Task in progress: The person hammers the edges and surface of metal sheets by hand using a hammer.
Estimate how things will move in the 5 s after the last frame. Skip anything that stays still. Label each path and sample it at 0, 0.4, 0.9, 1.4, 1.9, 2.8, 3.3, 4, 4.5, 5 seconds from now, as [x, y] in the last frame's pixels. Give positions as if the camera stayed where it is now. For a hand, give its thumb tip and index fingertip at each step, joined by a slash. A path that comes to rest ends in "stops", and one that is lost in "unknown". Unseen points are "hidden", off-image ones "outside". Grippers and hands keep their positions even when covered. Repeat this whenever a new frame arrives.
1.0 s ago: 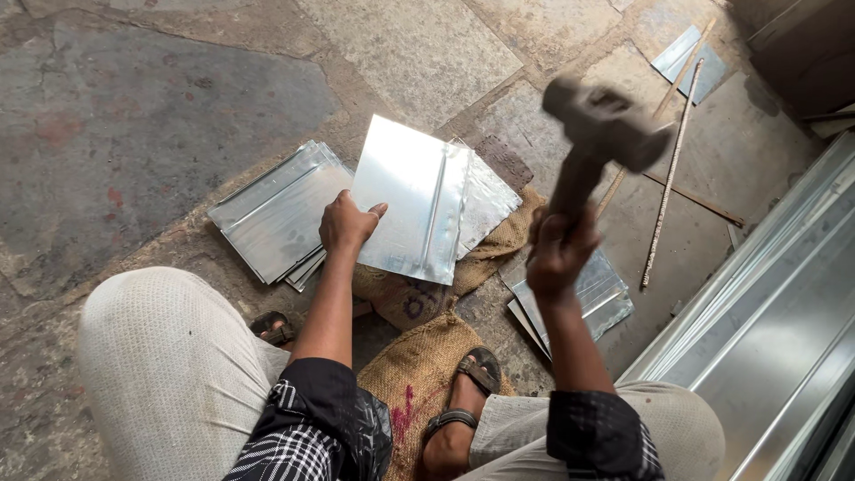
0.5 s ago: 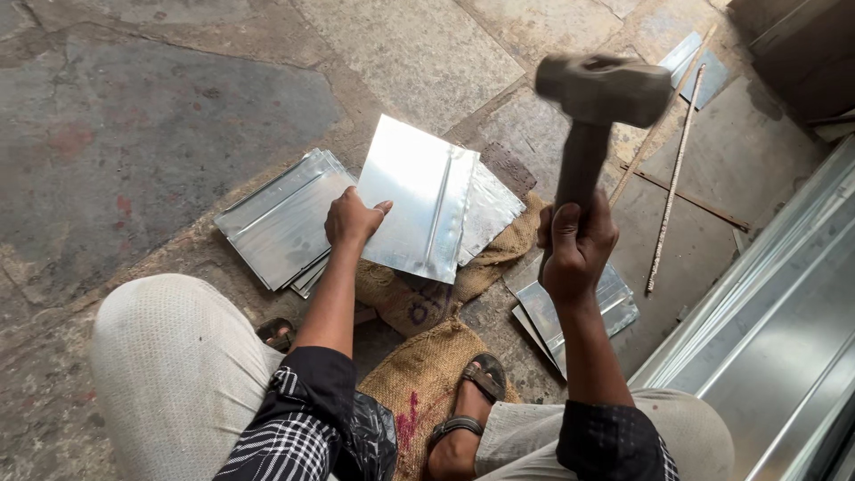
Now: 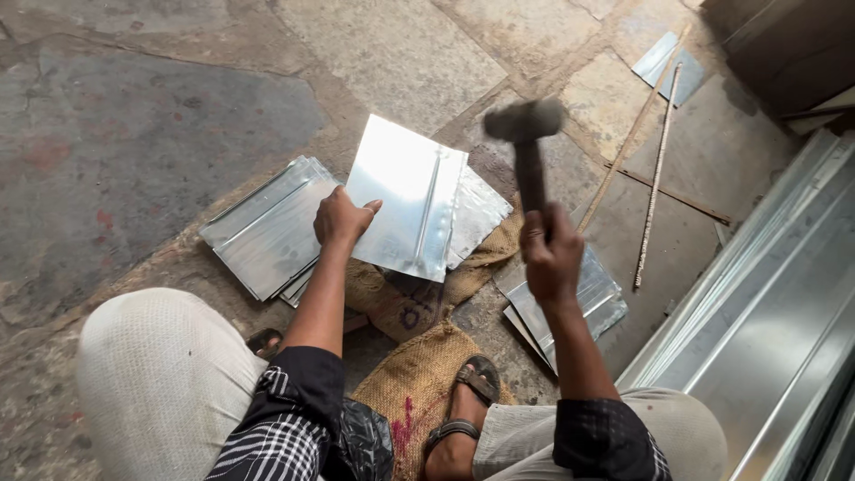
steel hammer with wooden handle: [528, 147] [483, 194] [483, 199] [547, 173] [571, 148] [515, 178] [486, 207] [517, 173] [525, 177] [490, 208]
shiny rectangular metal sheet with a ridge: [405, 198] [407, 196] [413, 188] [416, 185] [414, 181] [418, 172] [413, 171] [410, 165] [413, 157] [406, 165]
left hand: [384, 204]/[351, 198] [386, 201]/[351, 193] [390, 197]/[357, 191] [392, 191]/[360, 189] [394, 188]/[361, 185] [396, 181]/[363, 180] [393, 178]/[362, 178] [392, 172]/[362, 172] stops
right hand: [532, 214]/[530, 225] [494, 236]/[497, 250] [498, 242]/[494, 249] [527, 229]/[523, 224] [544, 219]/[539, 221] [522, 234]/[520, 241] [503, 249]/[496, 260] [527, 234]/[520, 245] [527, 236]/[519, 238] [503, 254]/[502, 266]

